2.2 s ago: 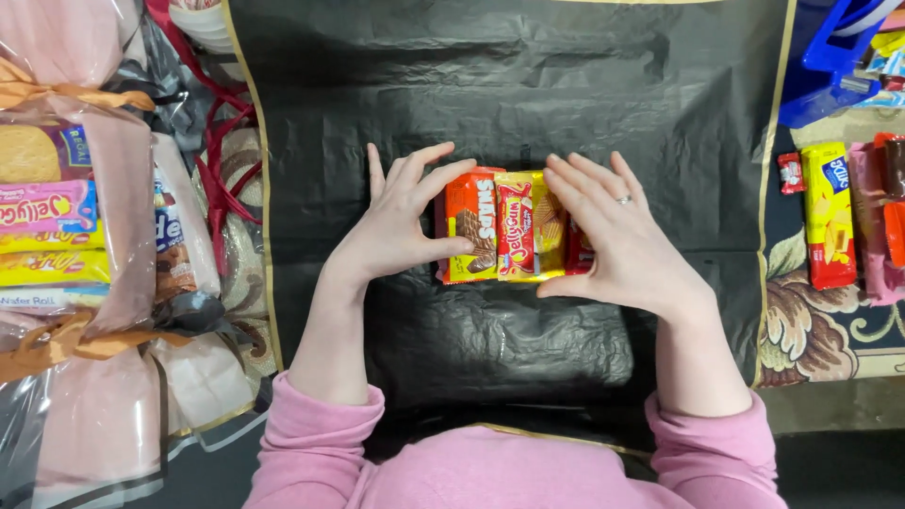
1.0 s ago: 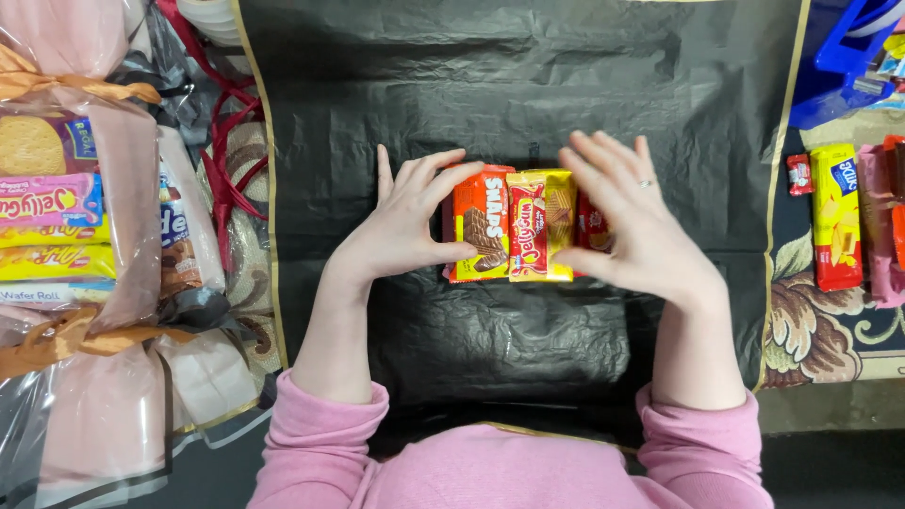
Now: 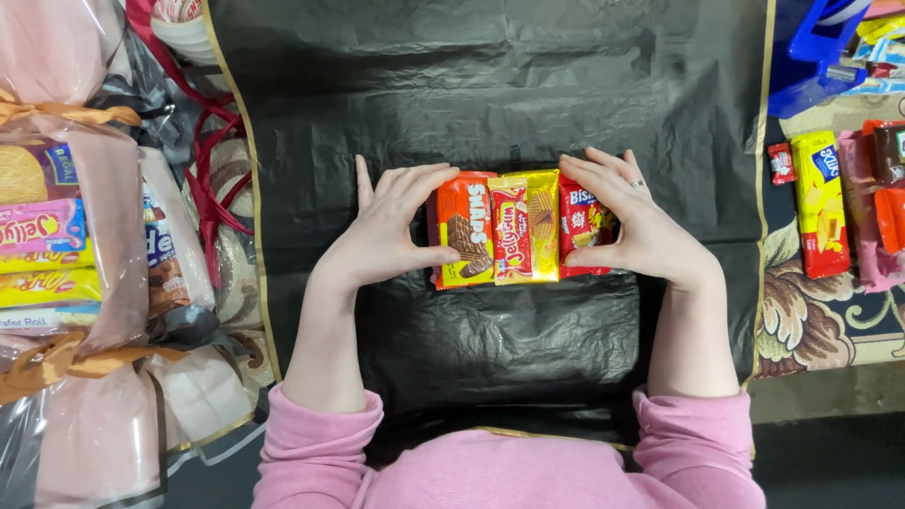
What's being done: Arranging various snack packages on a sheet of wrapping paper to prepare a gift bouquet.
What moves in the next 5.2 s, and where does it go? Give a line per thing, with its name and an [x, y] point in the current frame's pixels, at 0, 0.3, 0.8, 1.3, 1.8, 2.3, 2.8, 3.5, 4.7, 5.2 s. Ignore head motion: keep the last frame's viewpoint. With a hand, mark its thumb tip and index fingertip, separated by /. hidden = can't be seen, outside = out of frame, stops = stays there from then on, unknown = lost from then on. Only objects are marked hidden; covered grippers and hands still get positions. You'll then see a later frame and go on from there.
bundle of orange, yellow and red snack packs: [520, 226] [521, 227] [521, 228] [519, 231] [518, 234] [520, 228] [520, 228] [516, 208] [521, 206] [527, 208]
black gold-edged wrapping paper: [508, 212] [508, 212] [508, 212] [508, 212] [508, 212] [507, 221] [508, 191] [511, 195] stops
left hand: [467, 263]/[457, 172] [464, 256]/[455, 171] [423, 220]/[430, 169] [425, 240]/[429, 188] [423, 235]/[426, 193] [421, 214]/[417, 157] [417, 149]/[412, 102] [430, 211]/[427, 164] [432, 212]/[428, 174] [433, 204]/[428, 175]
right hand: [563, 273]/[562, 169] [576, 265]/[577, 159] [610, 254]/[626, 156] [648, 205]/[609, 205] [646, 206]/[608, 210] [657, 181]/[652, 152] [624, 152]/[650, 107] [627, 192]/[605, 165] [626, 184]/[595, 160] [672, 143]/[660, 117]

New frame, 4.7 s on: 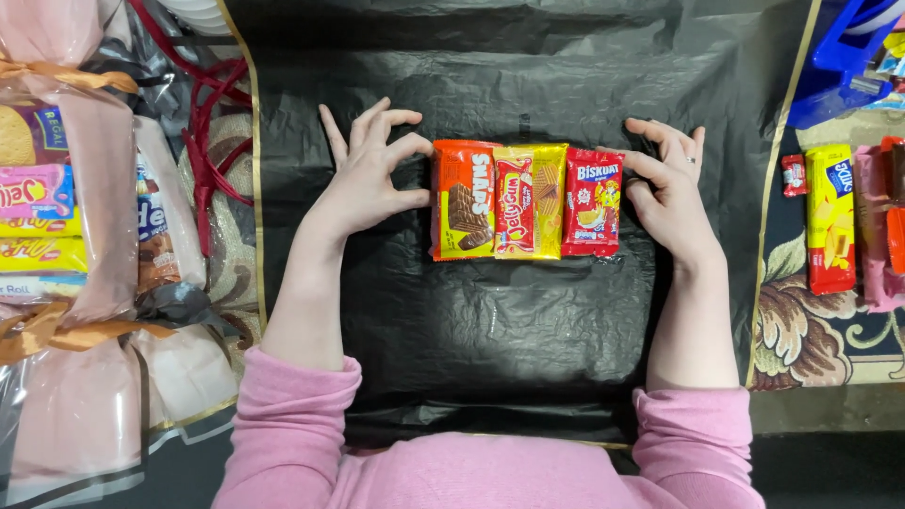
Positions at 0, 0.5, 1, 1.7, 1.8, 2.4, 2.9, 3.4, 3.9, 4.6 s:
strip of clear tape: hidden hidden hidden hidden hidden [894, 104] [813, 198] [782, 204] [776, 205] [773, 130]
left hand: [434, 201]/[432, 161] [436, 193]/[432, 162] [413, 144]/[426, 133] [455, 116]/[453, 123] [498, 100]/[494, 117] [671, 70]/[663, 104] [834, 118]/[794, 147] [854, 123]/[823, 129] [828, 126]/[819, 128] [804, 41]/[810, 36]
right hand: [634, 185]/[605, 158] [685, 145]/[676, 117] [837, 71]/outside [867, 58]/[872, 108] [864, 67]/[876, 110] outside [796, 263]/[790, 289] [762, 259]/[743, 277] [763, 256]/[744, 275] [757, 232]/[750, 255]

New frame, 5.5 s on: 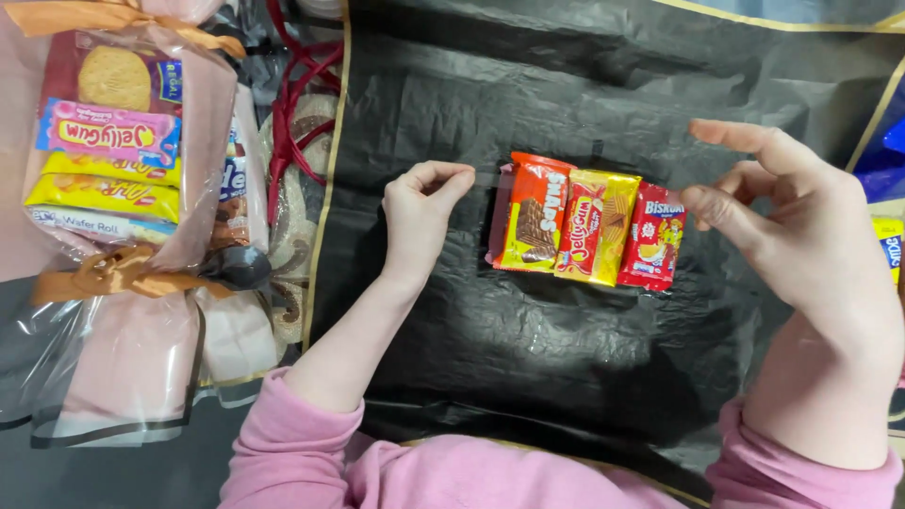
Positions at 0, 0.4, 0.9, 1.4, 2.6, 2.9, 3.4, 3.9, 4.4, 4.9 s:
strip of clear tape: [577, 184] [581, 189] [564, 191] [570, 196] [605, 220] [606, 220] [612, 221] [623, 224] stops
left hand: [471, 174]/[473, 172] [490, 198]/[489, 199] [496, 202]/[497, 202] [494, 204]/[498, 198] [588, 238]/[601, 210] [585, 239]/[608, 205] [586, 237]/[617, 226] [627, 226]/[639, 224] [625, 238]/[647, 226] [636, 221]/[664, 205]
right hand: [689, 194]/[695, 133] [667, 174]/[663, 115] [635, 179]/[606, 124] [649, 195]/[621, 143] [664, 235]/[655, 209] [653, 238]/[658, 233] [656, 233]/[666, 244] [654, 234]/[664, 241] [641, 236]/[667, 244] [670, 232]/[691, 219]

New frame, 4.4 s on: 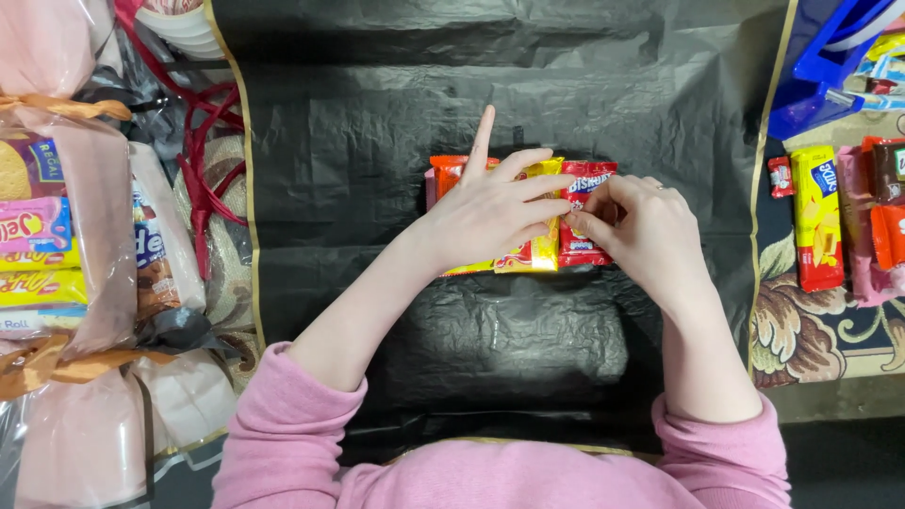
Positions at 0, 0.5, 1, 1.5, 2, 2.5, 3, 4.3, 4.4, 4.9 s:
bundle of orange, yellow and red snack packs: [522, 215] [527, 216] [530, 216] [535, 218] [536, 216] [537, 218] stops
left hand: [550, 226]/[567, 210] [552, 208]/[577, 186] [549, 206]/[557, 169] [549, 206]/[557, 168] [529, 241]/[537, 175] [526, 244]/[530, 166] [521, 254]/[526, 172] [429, 178]/[434, 143] [432, 181]/[434, 149] [425, 186]/[434, 148]
right hand: [568, 218]/[595, 221] [595, 209]/[612, 192] [576, 232]/[595, 169] [578, 235]/[588, 173] [561, 261]/[570, 176] [595, 257]/[603, 162] [580, 262]/[591, 167] [617, 192]/[651, 143] [617, 189]/[650, 142] [789, 155]/[792, 134]

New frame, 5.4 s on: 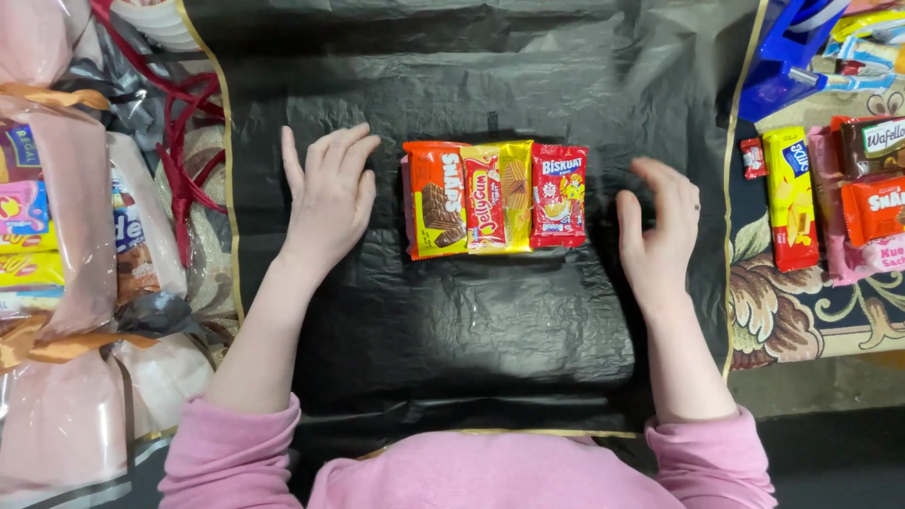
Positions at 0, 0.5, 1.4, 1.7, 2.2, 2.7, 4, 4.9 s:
bundle of orange, yellow and red snack packs: [496, 198] [496, 198] [488, 179] stops
long yellow and red wafer pack: [790, 198] [790, 198] [790, 198] [790, 198] [790, 198] [776, 184] [489, 237] [486, 234]
left hand: [370, 171]/[376, 142] [379, 175]/[365, 124] [408, 238]/[405, 167] [406, 237]/[406, 167] [407, 239]/[407, 167] [410, 238]/[403, 162] [433, 247]/[427, 216] [436, 243]/[430, 217]
right hand: [623, 189]/[632, 165] [585, 177]/[611, 122] [553, 232]/[561, 186] [559, 230]/[563, 189] [677, 166]/[670, 152] [768, 198]/[796, 194] [552, 237]/[567, 219] [549, 231]/[563, 228]

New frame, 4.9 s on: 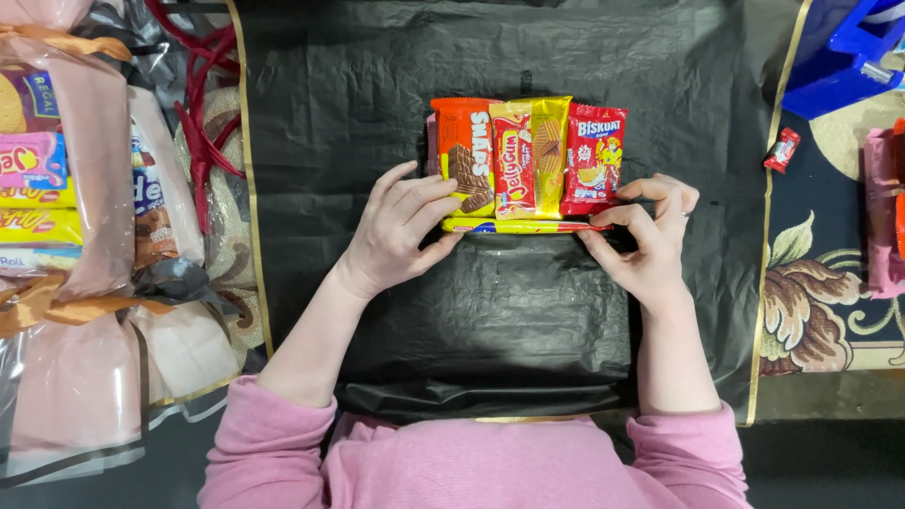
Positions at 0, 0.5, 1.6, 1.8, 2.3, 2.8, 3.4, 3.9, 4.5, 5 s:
long yellow and red wafer pack: [523, 225] [525, 226] [525, 225] [526, 224] [526, 226] [527, 227] [533, 225] [531, 227] [559, 129] [534, 91]
left hand: [464, 229]/[461, 202] [465, 234]/[463, 202] [462, 229]/[467, 197] [461, 228]/[466, 198] [460, 230]/[465, 198] [461, 232]/[465, 198] [462, 230]/[466, 196] [464, 233]/[465, 209] [475, 120]/[480, 114] [449, 90]/[464, 69]
right hand: [583, 225]/[598, 222] [582, 225]/[594, 189] [587, 223]/[587, 217] [587, 224]/[587, 218] [585, 229]/[599, 193] [584, 231]/[596, 197] [585, 232]/[599, 200] [587, 229]/[593, 226] [621, 152]/[617, 126] [584, 106]/[570, 92]

